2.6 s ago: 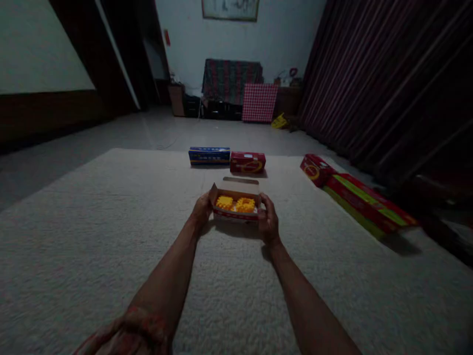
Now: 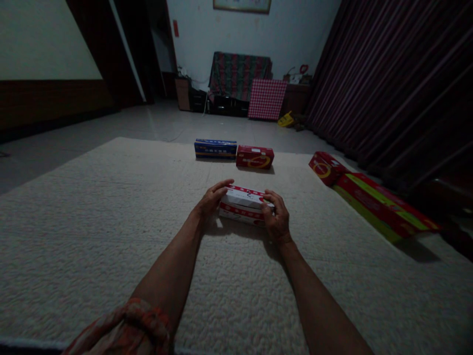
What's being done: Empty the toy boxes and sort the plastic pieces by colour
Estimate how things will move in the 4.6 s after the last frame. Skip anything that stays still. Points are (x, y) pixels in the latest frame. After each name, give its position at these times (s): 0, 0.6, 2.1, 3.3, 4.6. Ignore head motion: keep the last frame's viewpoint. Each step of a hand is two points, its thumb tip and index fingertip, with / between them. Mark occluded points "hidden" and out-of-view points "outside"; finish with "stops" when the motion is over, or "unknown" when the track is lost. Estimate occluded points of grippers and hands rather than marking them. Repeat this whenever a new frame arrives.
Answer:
left hand: (228, 188)/(233, 182) (227, 189)/(231, 182) (227, 194)/(230, 181) (228, 199)/(229, 179) (232, 205)/(234, 178)
right hand: (264, 203)/(262, 198) (264, 203)/(263, 198) (261, 207)/(261, 203) (262, 206)/(267, 192) (265, 212)/(269, 188)

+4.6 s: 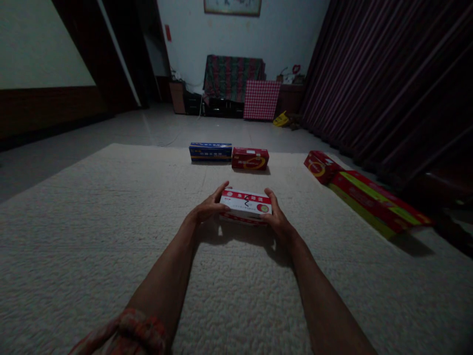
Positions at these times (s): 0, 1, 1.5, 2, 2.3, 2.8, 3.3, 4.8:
left hand: (228, 208)/(229, 181) (228, 207)/(231, 181) (230, 206)/(231, 183) (232, 208)/(229, 181) (232, 207)/(230, 180) (232, 202)/(232, 183) (232, 206)/(233, 184) (236, 204)/(233, 184)
right hand: (261, 214)/(264, 189) (262, 212)/(262, 191) (259, 213)/(251, 198) (259, 209)/(249, 200) (259, 203)/(249, 194) (258, 196)/(258, 187) (257, 195)/(257, 191) (250, 196)/(249, 198)

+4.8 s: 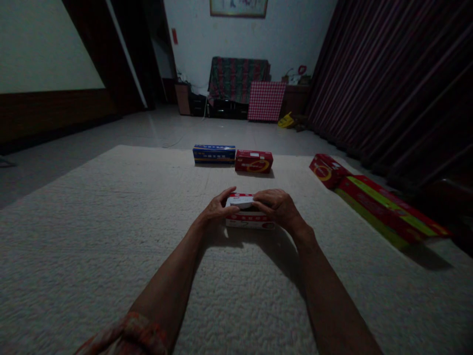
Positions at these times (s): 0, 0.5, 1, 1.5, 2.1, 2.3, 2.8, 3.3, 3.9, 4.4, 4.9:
white and red cardboard box: (249, 211) (253, 212) (250, 211) (249, 213) (249, 213) (249, 214) (249, 214) (246, 215) (244, 218) stops
bunch of yellow plastic pieces: hidden hidden (253, 211) (253, 211) (253, 211) (253, 211) (253, 211) (253, 211) (253, 211) (249, 218) (248, 220)
left hand: (239, 209)/(237, 187) (239, 199)/(239, 190) (231, 187)/(227, 196) (232, 192)/(229, 188) (235, 205)/(229, 191) (236, 207)/(234, 192) (244, 216)/(243, 197) (222, 201)/(230, 190) (220, 205)/(228, 195) stops
right hand: (254, 202)/(252, 203) (266, 186)/(270, 178) (268, 191)/(269, 183) (257, 202)/(263, 180) (277, 200)/(275, 188) (275, 203)/(267, 191) (274, 204)/(262, 198) (275, 205)/(264, 201) (260, 204)/(251, 204) (250, 215)/(258, 211) (251, 220)/(257, 214)

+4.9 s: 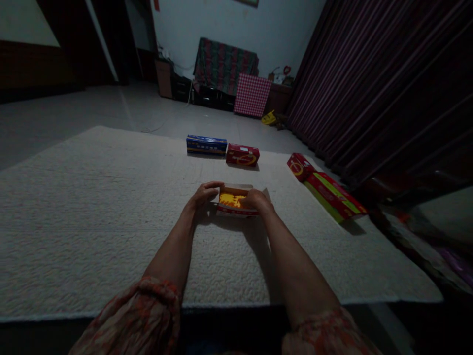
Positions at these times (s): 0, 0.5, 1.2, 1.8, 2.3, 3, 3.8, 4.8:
bunch of yellow plastic pieces: (241, 202) (242, 198) (226, 172) (228, 177) stops
bunch of yellow plastic pieces: (227, 200) (227, 200) (227, 200) (227, 200) (228, 201) (238, 174) (213, 182) (213, 182)
left hand: (218, 192)/(224, 186) (220, 193)/(224, 185) (221, 191)/(223, 187) (222, 191)/(224, 187) (222, 192)/(224, 188) (222, 191)/(224, 188) (221, 192)/(224, 188) (225, 191)/(221, 176)
right hand: (242, 203)/(246, 199) (242, 201)/(246, 199) (225, 171)/(227, 172) (232, 197)/(236, 204) (226, 198)/(228, 203) (236, 171)/(236, 176) (238, 161)/(238, 162) (263, 188)/(264, 184)

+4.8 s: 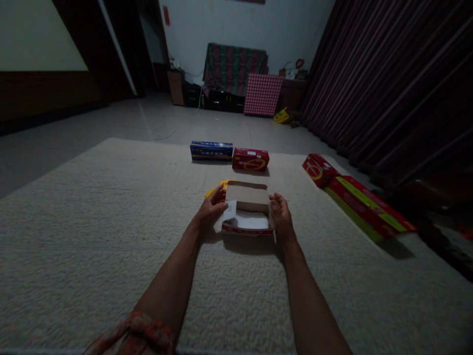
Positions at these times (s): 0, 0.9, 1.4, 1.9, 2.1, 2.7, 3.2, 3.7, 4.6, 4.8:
white and red cardboard box: (247, 218) (249, 218) (248, 218) (246, 217) (246, 217) (247, 217) (250, 217) (292, 185) (292, 179) (292, 180)
left hand: (228, 204)/(224, 185) (230, 204)/(229, 201) (227, 207)/(232, 198) (231, 216)/(237, 203) (231, 215)/(236, 202) (232, 214)/(237, 206) (231, 208)/(236, 198) (251, 203)/(255, 202) (204, 180)/(204, 176) (206, 181)/(206, 177)
right hand: (272, 200)/(273, 194) (285, 204)/(270, 202) (265, 211)/(264, 210) (259, 213)/(260, 211) (255, 218)/(257, 211) (256, 229)/(257, 217) (264, 233)/(260, 217) (300, 194)/(302, 184) (298, 189)/(307, 172) (291, 191)/(293, 173)

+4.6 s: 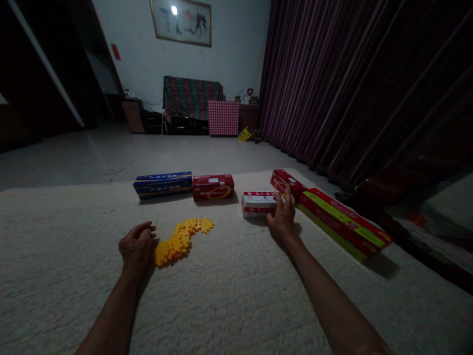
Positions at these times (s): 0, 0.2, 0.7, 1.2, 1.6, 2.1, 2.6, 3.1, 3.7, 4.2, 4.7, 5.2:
white and red cardboard box: (262, 204) (261, 204) (256, 189) (255, 187) stops
dark red box with gold swirl: (213, 187) (213, 187) (213, 187) (213, 187) (213, 187) (213, 187) (213, 187) (213, 188) (222, 220) (200, 288) (210, 285) (209, 284)
left hand: (151, 231)/(152, 222) (155, 231)/(156, 223) (156, 231)/(158, 224) (157, 231)/(157, 224) (156, 231)/(157, 224) (157, 231)/(158, 224) (157, 230)/(159, 224) (157, 229)/(161, 224) (154, 228)/(158, 222) (190, 305)/(193, 270) (190, 307)/(194, 267) (189, 302)/(182, 249)
right hand: (270, 213)/(274, 193) (263, 217)/(261, 197) (259, 199)/(258, 183) (258, 196)/(257, 181) (252, 197)/(251, 183) (253, 201)/(253, 185) (220, 196)/(216, 181) (214, 195)/(212, 178) (226, 233)/(222, 204) (213, 305)/(207, 259) (238, 285)/(226, 250) (236, 292)/(219, 264)

